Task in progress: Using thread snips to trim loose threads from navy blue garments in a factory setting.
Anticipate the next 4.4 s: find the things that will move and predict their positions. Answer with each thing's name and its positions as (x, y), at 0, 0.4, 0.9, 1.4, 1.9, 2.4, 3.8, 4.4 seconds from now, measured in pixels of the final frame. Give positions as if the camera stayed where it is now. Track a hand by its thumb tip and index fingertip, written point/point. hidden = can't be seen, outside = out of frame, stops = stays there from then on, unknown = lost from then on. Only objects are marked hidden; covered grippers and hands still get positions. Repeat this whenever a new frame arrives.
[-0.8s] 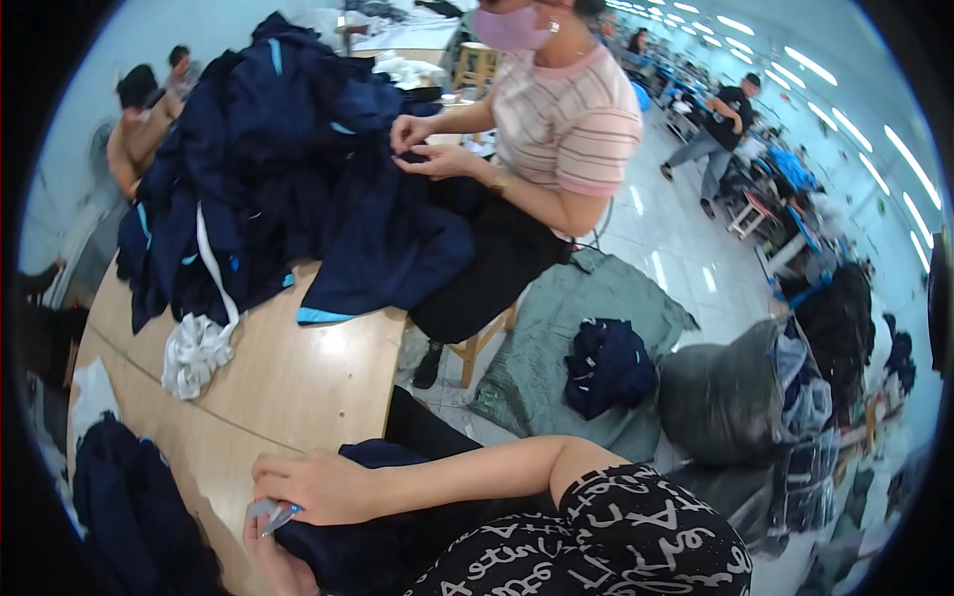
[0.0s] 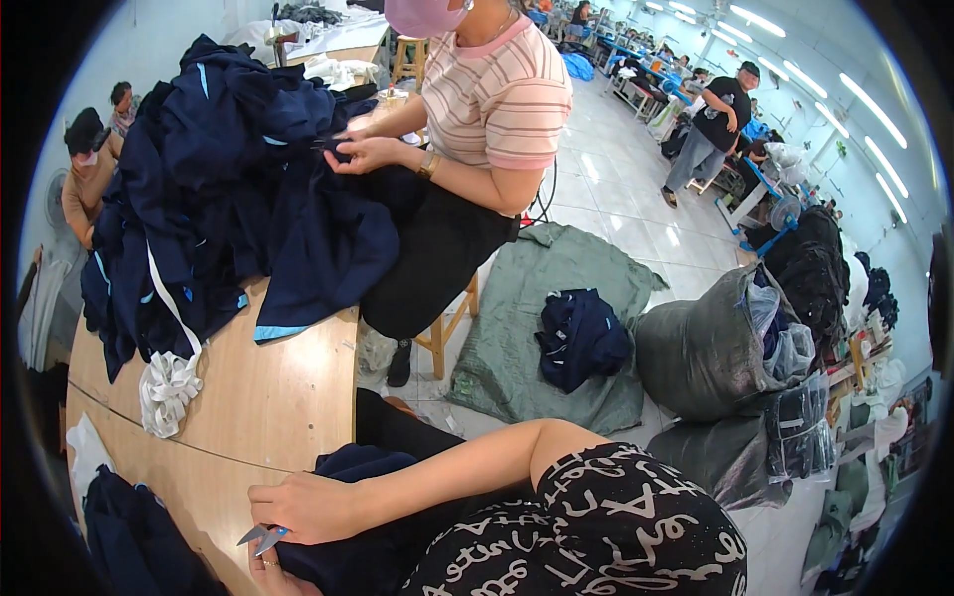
navy blue garment: (358, 544) (352, 539) (314, 544) (296, 554) (296, 551) (299, 544) (359, 532) (352, 545)
blue thread snips: (265, 536) (268, 536) (303, 483) (320, 509) (323, 510) (327, 505) (296, 504) (301, 502)
left hand: (261, 543)/(262, 532) (271, 543)/(270, 531) (290, 532)/(293, 523) (297, 531)/(300, 521) (300, 530)/(297, 518) (304, 525)/(299, 514) (287, 536)/(287, 530) (295, 543)/(284, 534)
right hand: (280, 538)/(271, 522) (282, 536)/(280, 524) (297, 506)/(282, 475) (327, 520)/(314, 500) (329, 521)/(317, 500) (328, 517)/(321, 497) (318, 532)/(305, 511) (318, 534)/(307, 508)

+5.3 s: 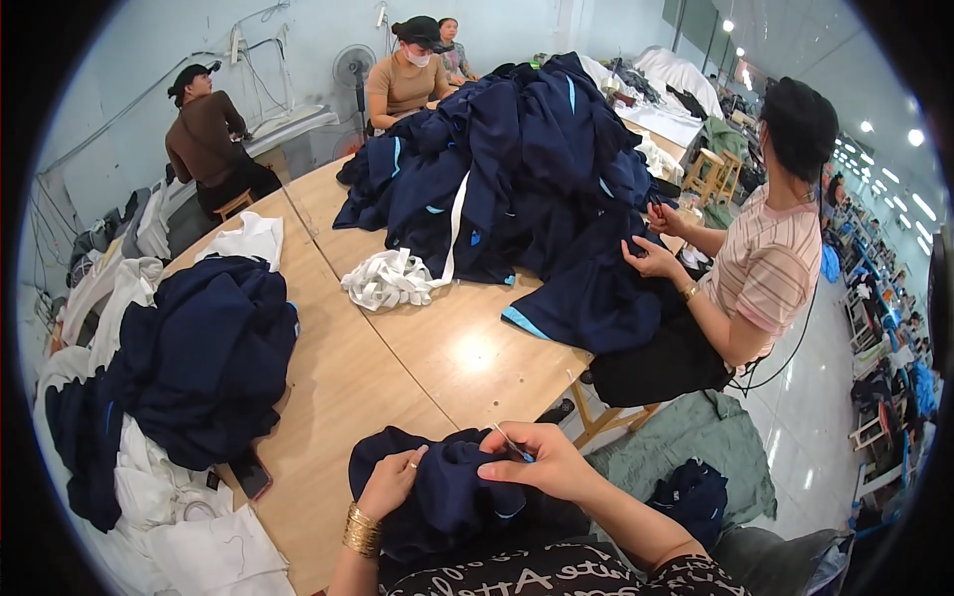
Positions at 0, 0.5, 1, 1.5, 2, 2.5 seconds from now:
navy blue garment: (444, 484) (439, 478) (338, 408) (453, 452) (454, 457) (439, 429)
blue thread snips: (514, 446) (512, 396) (436, 309) (431, 396) (429, 394) (648, 281)
left hand: (422, 452)/(420, 468) (356, 430)/(370, 425) (171, 372)/(151, 338) (436, 461)/(427, 424) (378, 435)/(370, 407) (338, 451)/(348, 433)
right hand: (481, 474)/(488, 462) (485, 421)/(487, 407) (423, 321)/(430, 305) (423, 422)/(431, 388) (422, 436)/(419, 385) (589, 367)/(568, 270)

